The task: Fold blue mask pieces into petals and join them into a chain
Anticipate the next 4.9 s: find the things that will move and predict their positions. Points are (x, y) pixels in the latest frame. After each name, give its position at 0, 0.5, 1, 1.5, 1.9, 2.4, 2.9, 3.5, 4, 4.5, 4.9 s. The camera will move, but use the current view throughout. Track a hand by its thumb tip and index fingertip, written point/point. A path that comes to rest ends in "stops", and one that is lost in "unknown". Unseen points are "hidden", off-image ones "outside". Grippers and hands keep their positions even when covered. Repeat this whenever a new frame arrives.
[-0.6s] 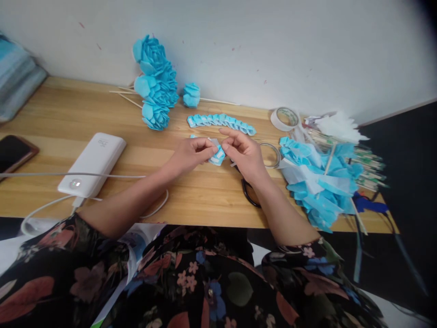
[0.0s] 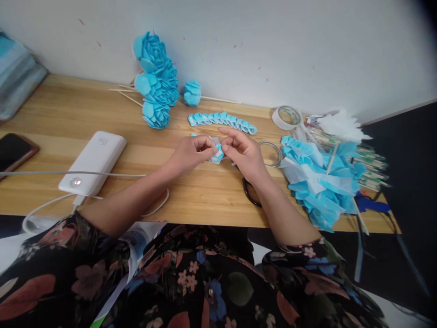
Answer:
small folded blue mask petal: (217, 151) (215, 148) (221, 144) (222, 142) (223, 142) (220, 142) (222, 143) (221, 141) (218, 136) (218, 135) (230, 131)
left hand: (219, 151)/(212, 156) (219, 146)/(211, 151) (219, 151)/(212, 154) (219, 150)/(212, 155) (216, 150)/(213, 154) (216, 150)/(209, 151) (218, 153)/(213, 154) (216, 149)/(210, 151) (214, 143)/(209, 146) (216, 144)/(209, 146) (201, 124)/(201, 132)
right hand: (219, 145)/(216, 132) (216, 149)/(213, 132) (221, 145)/(218, 128) (215, 150)/(214, 129) (220, 150)/(217, 129) (220, 149)/(215, 129) (218, 150)/(214, 130) (229, 142)/(223, 125) (227, 141)/(223, 149) (228, 141)/(227, 128) (233, 136)/(234, 122)

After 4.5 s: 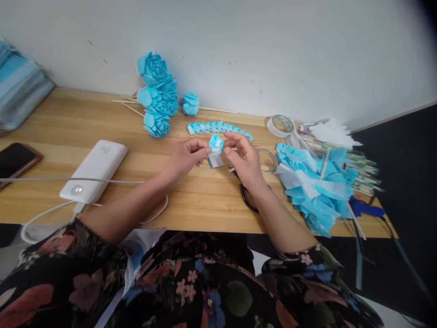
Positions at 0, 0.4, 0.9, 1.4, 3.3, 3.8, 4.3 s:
small folded blue mask petal: (216, 143) (226, 139) (198, 132) (188, 141) stops
white and blue mask piece: (216, 160) (216, 160) (216, 160) (216, 160) (227, 142) (229, 142) (222, 142)
left hand: (213, 151)/(207, 153) (199, 133)/(199, 140) (210, 170)/(213, 169) (209, 158)/(212, 161) unknown
right hand: (225, 149)/(223, 136) (229, 143)/(231, 131) (205, 135)/(201, 126) (212, 131)/(202, 128) (235, 148)/(231, 133) (237, 146)/(231, 130) (231, 139)/(224, 125)

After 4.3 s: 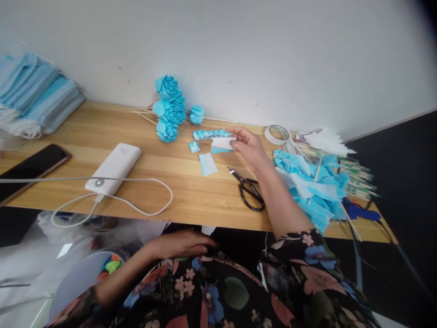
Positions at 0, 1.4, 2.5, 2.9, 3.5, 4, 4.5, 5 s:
white and blue mask piece: (223, 144) (208, 145) (211, 152) (203, 146) (213, 161) (227, 144) (214, 152) (217, 153)
left hand: (210, 253)/(219, 254) (207, 139)/(204, 146) (212, 146)/(206, 153) (202, 142)/(198, 147) (214, 155)/(208, 159) (218, 155)/(213, 155) (215, 148)/(208, 155) (213, 160)/(213, 158)
right hand: (231, 144)/(225, 132) (224, 150)/(220, 146) (218, 156)/(213, 159) (221, 155)/(213, 156) (215, 156)/(212, 158) (228, 142)/(227, 144) (221, 148)/(218, 149) (223, 145)/(219, 147)

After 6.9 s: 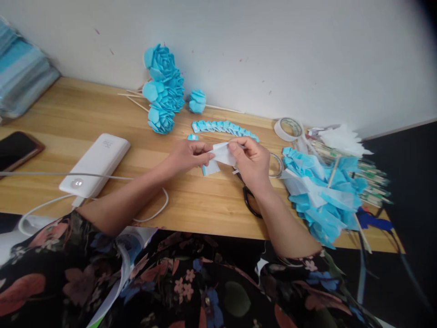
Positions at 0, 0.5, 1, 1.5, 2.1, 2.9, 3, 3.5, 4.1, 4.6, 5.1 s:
white and blue mask piece: (223, 153) (257, 138) (230, 149) (213, 147) (209, 138) (212, 140) (212, 141) (216, 145) (213, 142) (213, 144) (210, 141)
left hand: (215, 157)/(207, 162) (216, 154)/(208, 162) (209, 132)/(213, 162) (211, 144)/(208, 148) (208, 140)/(204, 147) (218, 145)/(212, 145) (215, 148)/(211, 144) (212, 152)/(214, 139) (216, 146)/(211, 157) (215, 148)/(210, 156) (212, 143)/(208, 149)
right hand: (230, 143)/(227, 148) (238, 133)/(241, 135) (231, 137)/(230, 148) (224, 146)/(227, 127) (223, 148)/(224, 144) (225, 146)/(227, 144) (226, 143)/(228, 138) (218, 151)/(219, 133) (220, 147)/(220, 133) (221, 148)/(219, 137) (221, 159)/(213, 143)

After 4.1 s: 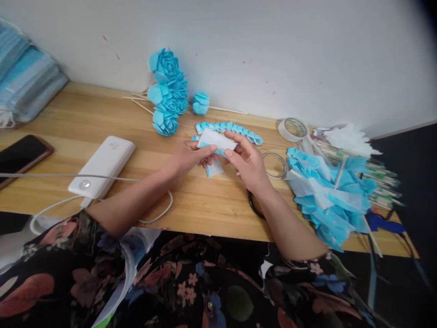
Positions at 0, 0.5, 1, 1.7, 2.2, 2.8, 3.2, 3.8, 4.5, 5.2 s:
white and blue mask piece: (216, 143) (216, 145) (214, 142) (220, 153) (221, 154) (215, 141) (215, 144) (214, 141) (218, 133) (212, 134)
left hand: (220, 147)/(215, 158) (218, 149)/(213, 157) (216, 144)/(211, 150) (220, 158)/(215, 163) (220, 159)/(214, 163) (215, 145)/(208, 150) (217, 147)/(208, 154) (214, 141)/(206, 154) (207, 121)/(219, 143) (215, 138)/(210, 144)
right hand: (224, 149)/(223, 134) (224, 149)/(223, 138) (225, 160)/(217, 144) (223, 151)/(223, 136) (222, 153)/(223, 136) (231, 154)/(221, 134) (221, 157)/(212, 159) (220, 156)/(211, 158) (231, 127)/(223, 127) (217, 151)/(209, 153)

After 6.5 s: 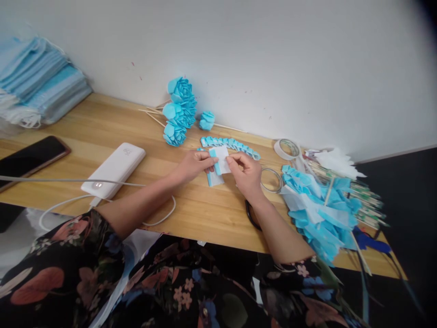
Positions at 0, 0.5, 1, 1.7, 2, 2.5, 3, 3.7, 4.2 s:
white and blue mask piece: (220, 159) (221, 160) (218, 154) (216, 150) (216, 150) (218, 152) (219, 152) (224, 154) (223, 159)
right hand: (227, 159)/(226, 164) (229, 157)/(226, 163) (236, 157)/(230, 145) (220, 163)/(217, 162) (223, 160)/(223, 161) (224, 160)/(222, 151) (225, 159)/(224, 161) (220, 162)/(226, 167) (230, 155)/(226, 150)

